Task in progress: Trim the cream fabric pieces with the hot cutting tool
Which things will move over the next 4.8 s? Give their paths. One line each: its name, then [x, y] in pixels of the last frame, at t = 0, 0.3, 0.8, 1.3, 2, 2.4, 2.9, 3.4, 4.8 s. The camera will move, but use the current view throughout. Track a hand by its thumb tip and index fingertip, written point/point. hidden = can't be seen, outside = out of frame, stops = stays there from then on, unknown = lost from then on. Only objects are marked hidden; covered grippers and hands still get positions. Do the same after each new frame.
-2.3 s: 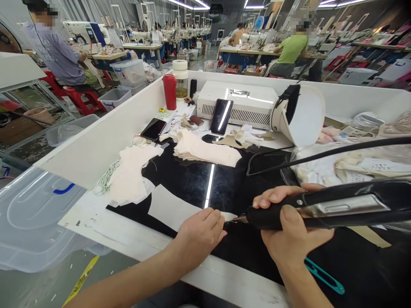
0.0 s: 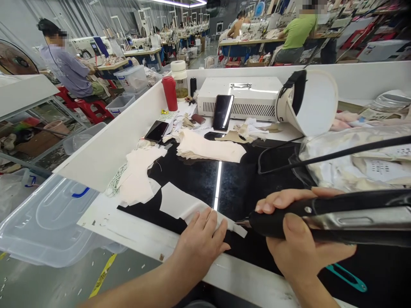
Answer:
black hot cutting tool: [344, 219] [318, 198] [305, 185] [290, 179] [329, 226] [322, 225] [319, 224] [319, 223] [296, 208]
cream fabric piece: [195, 209] [196, 209] [196, 208] [196, 207] [203, 206] [201, 206] [191, 214] [191, 209] [191, 208]
left hand: [230, 243]/[224, 221] [233, 242]/[225, 221] [231, 239]/[226, 220] [232, 241]/[226, 221] [198, 216]/[205, 209] [203, 222]/[205, 211] [217, 239]/[221, 240] [213, 236]/[220, 231] [216, 234]/[220, 227]
right hand: [277, 207]/[305, 193] [258, 194]/[282, 182] [247, 186]/[269, 175] [238, 181]/[258, 171] [279, 222]/[300, 198] [262, 222]/[284, 200] [258, 222]/[280, 200] [259, 223]/[278, 202] [254, 199]/[281, 186]

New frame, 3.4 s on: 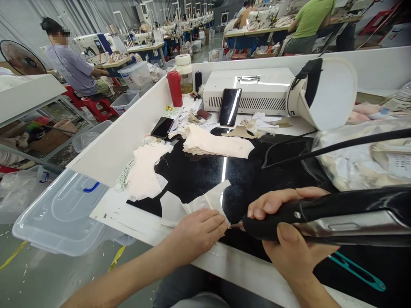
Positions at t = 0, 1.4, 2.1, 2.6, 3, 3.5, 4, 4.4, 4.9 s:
black hot cutting tool: [340, 218] [313, 203] [305, 192] [307, 203] [334, 226] [350, 226] [354, 226] [336, 205] [320, 197]
cream fabric piece: [198, 204] [198, 203] [197, 203] [200, 218] [215, 214] [213, 236] stops
left hand: [221, 231]/[228, 226] [224, 229]/[228, 222] [227, 235]/[229, 222] [237, 257]/[235, 230] [229, 239]/[234, 234] [218, 224]/[224, 220] [218, 233]/[225, 226] stops
right hand: [273, 218]/[293, 197] [268, 194]/[297, 180] [263, 185]/[292, 171] [261, 195]/[289, 181] [274, 218]/[300, 200] [267, 218]/[296, 198] [266, 216]/[292, 200] [263, 201]/[291, 186] [255, 195]/[284, 182]

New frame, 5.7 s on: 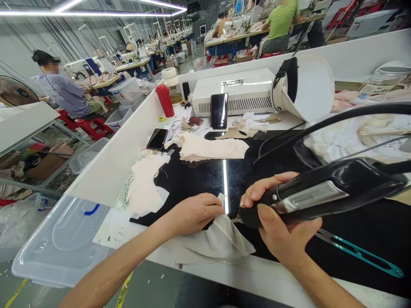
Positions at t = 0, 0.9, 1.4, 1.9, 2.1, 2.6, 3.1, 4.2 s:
black hot cutting tool: [312, 194] [312, 187] [301, 179] [297, 180] [297, 179] [294, 180] [294, 178] [322, 210]
left hand: [217, 214]/[225, 215] [213, 221]/[219, 221] [213, 221]/[220, 221] [213, 221]/[220, 221] [213, 223]/[220, 222] [214, 225]/[218, 223] [213, 223]/[218, 224] [214, 231]/[221, 226]
right hand: [252, 200]/[275, 182] [250, 196]/[270, 178] [244, 185]/[264, 171] [242, 187]/[261, 172] [240, 188]/[261, 172] [239, 186]/[261, 172] [240, 184]/[262, 169] [258, 213]/[277, 193]

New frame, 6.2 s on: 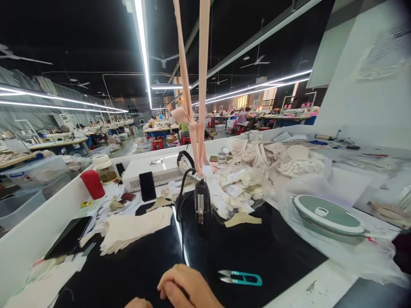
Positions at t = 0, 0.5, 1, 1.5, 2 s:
cream fabric piece: hidden [128, 306] [127, 303] [133, 246] [144, 229]
right hand: [164, 286]/[157, 294] [136, 302]/[144, 302] [107, 291]/[128, 287] [144, 241]/[151, 241] [160, 219]/[159, 213]

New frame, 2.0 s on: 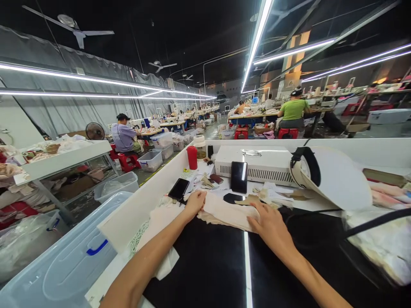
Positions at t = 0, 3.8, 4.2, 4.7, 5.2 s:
black hot cutting tool: [389, 278] [389, 278] [389, 278] [389, 278] outside
cream fabric piece: hidden [229, 296] outside outside outside
left hand: [213, 195]/[208, 193] outside/[199, 303] outside outside outside
right hand: [251, 215]/[248, 207] outside outside outside [389, 293]/outside

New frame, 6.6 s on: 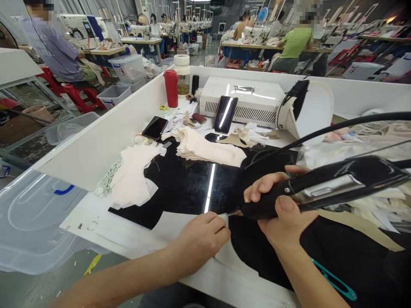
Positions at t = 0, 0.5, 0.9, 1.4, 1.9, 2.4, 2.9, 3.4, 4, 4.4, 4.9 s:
black hot cutting tool: [324, 188] [327, 188] [326, 189] [325, 192] [324, 193] [337, 195] [325, 197] [323, 198] [311, 197] [334, 198] [353, 235]
cream fabric piece: [212, 248] [211, 253] [209, 253] [209, 253] [208, 255] [209, 257] [209, 257] [208, 258] [209, 258] [192, 220] [186, 208]
left hand: [214, 229]/[220, 242] [222, 235]/[215, 246] [220, 238]/[214, 248] [220, 237]/[216, 246] [218, 236]/[217, 242] [220, 236]/[218, 242] [217, 236]/[220, 239] [217, 235]/[219, 238] [219, 236]/[224, 233] [203, 210]/[201, 214] [220, 233]/[223, 234]
right hand: [277, 194]/[285, 172] [280, 193]/[289, 171] [280, 198]/[289, 174] [275, 204]/[285, 179] [273, 204]/[282, 179] [284, 204]/[292, 179] [274, 203]/[284, 180] [270, 204]/[282, 182] [259, 202]/[270, 185] [264, 201]/[283, 182] [286, 237]/[300, 206]

